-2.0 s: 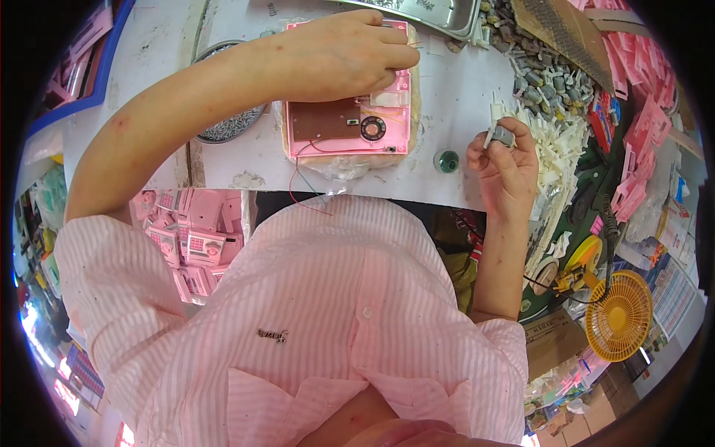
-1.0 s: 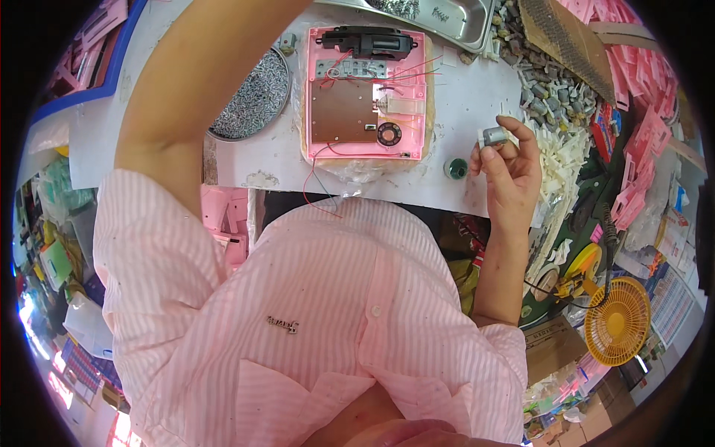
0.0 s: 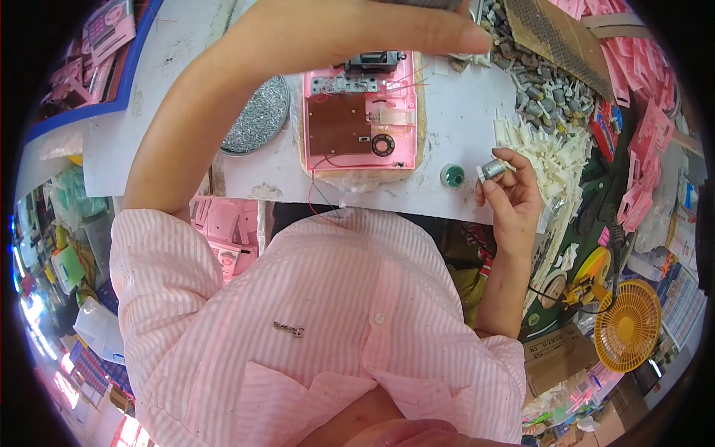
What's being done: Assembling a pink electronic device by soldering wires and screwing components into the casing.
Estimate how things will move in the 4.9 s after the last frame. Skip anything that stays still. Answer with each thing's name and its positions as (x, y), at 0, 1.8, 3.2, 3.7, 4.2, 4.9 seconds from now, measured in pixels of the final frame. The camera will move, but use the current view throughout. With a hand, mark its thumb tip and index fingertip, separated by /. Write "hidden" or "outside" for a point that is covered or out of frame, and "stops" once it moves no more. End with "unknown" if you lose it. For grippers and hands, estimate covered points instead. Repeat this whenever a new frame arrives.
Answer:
small silver motor: (492, 170) (489, 174) (408, 197) (396, 186) (415, 179) (452, 161)
left hand: (468, 53)/(450, 35) (369, 186)/(384, 175) (385, 199)/(389, 185) (383, 188)/(380, 177) (368, 105)/(366, 88) (396, 97)/(395, 82)
right hand: (484, 181)/(493, 149) (482, 184)/(482, 155) (410, 202)/(415, 192) (403, 195)/(404, 186) (417, 188)/(421, 178) (450, 167)/(458, 160)

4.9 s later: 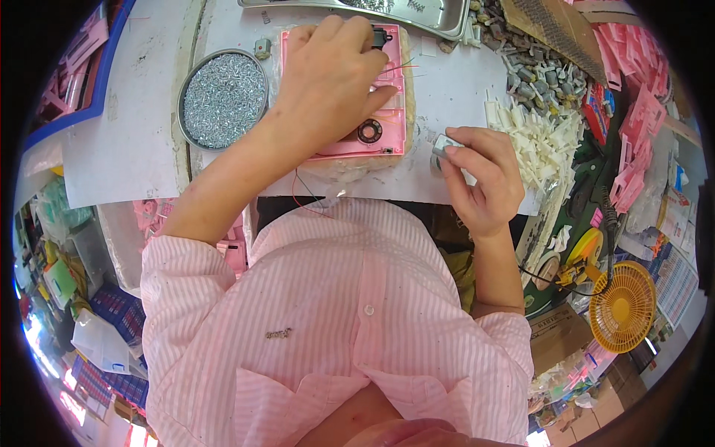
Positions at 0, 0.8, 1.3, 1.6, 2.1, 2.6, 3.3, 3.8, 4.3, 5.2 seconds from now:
small silver motor: (445, 146) (404, 77) (389, 69) (387, 70) (364, 65) (385, 69) stops
black soldering iron: (610, 217) (610, 217) (610, 217) (610, 217) (610, 217) (610, 217) (610, 217) (611, 249) (464, 73) (429, 61)
thin red and green wires: (393, 69) (359, 90) (357, 99) (359, 93) (390, 66) (383, 80) (369, 75) (385, 65) (392, 77) (386, 76)
left hand: (383, 81)/(381, 65) (341, 115)/(340, 103) (336, 115)/(339, 106) (337, 107)/(340, 98) (345, 53)/(344, 29) (301, 65)/(296, 36) (363, 79)/(370, 72) (374, 77)/(376, 69) (378, 83)/(379, 80) (377, 83)/(376, 80)
right hand: (442, 152)/(451, 146) (404, 90)/(410, 64) (397, 79)/(400, 58) (401, 79)/(397, 58) (375, 75)/(375, 64) (391, 88)/(392, 78) (528, 150)/(534, 143) (617, 278)/(612, 274) (442, 114)/(486, 78) (390, 83)/(432, 46)

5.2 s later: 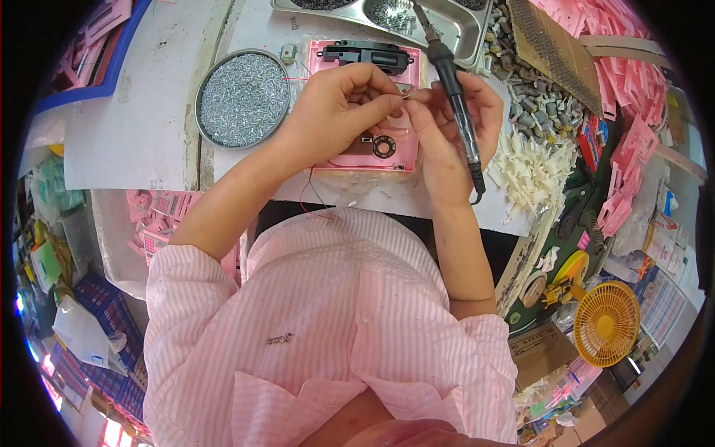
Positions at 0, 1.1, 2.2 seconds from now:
black soldering iron: (451, 89) (473, 165) (470, 164)
right hand: (410, 104)/(452, 74) (458, 163)/(476, 151) (454, 162)/(472, 150)

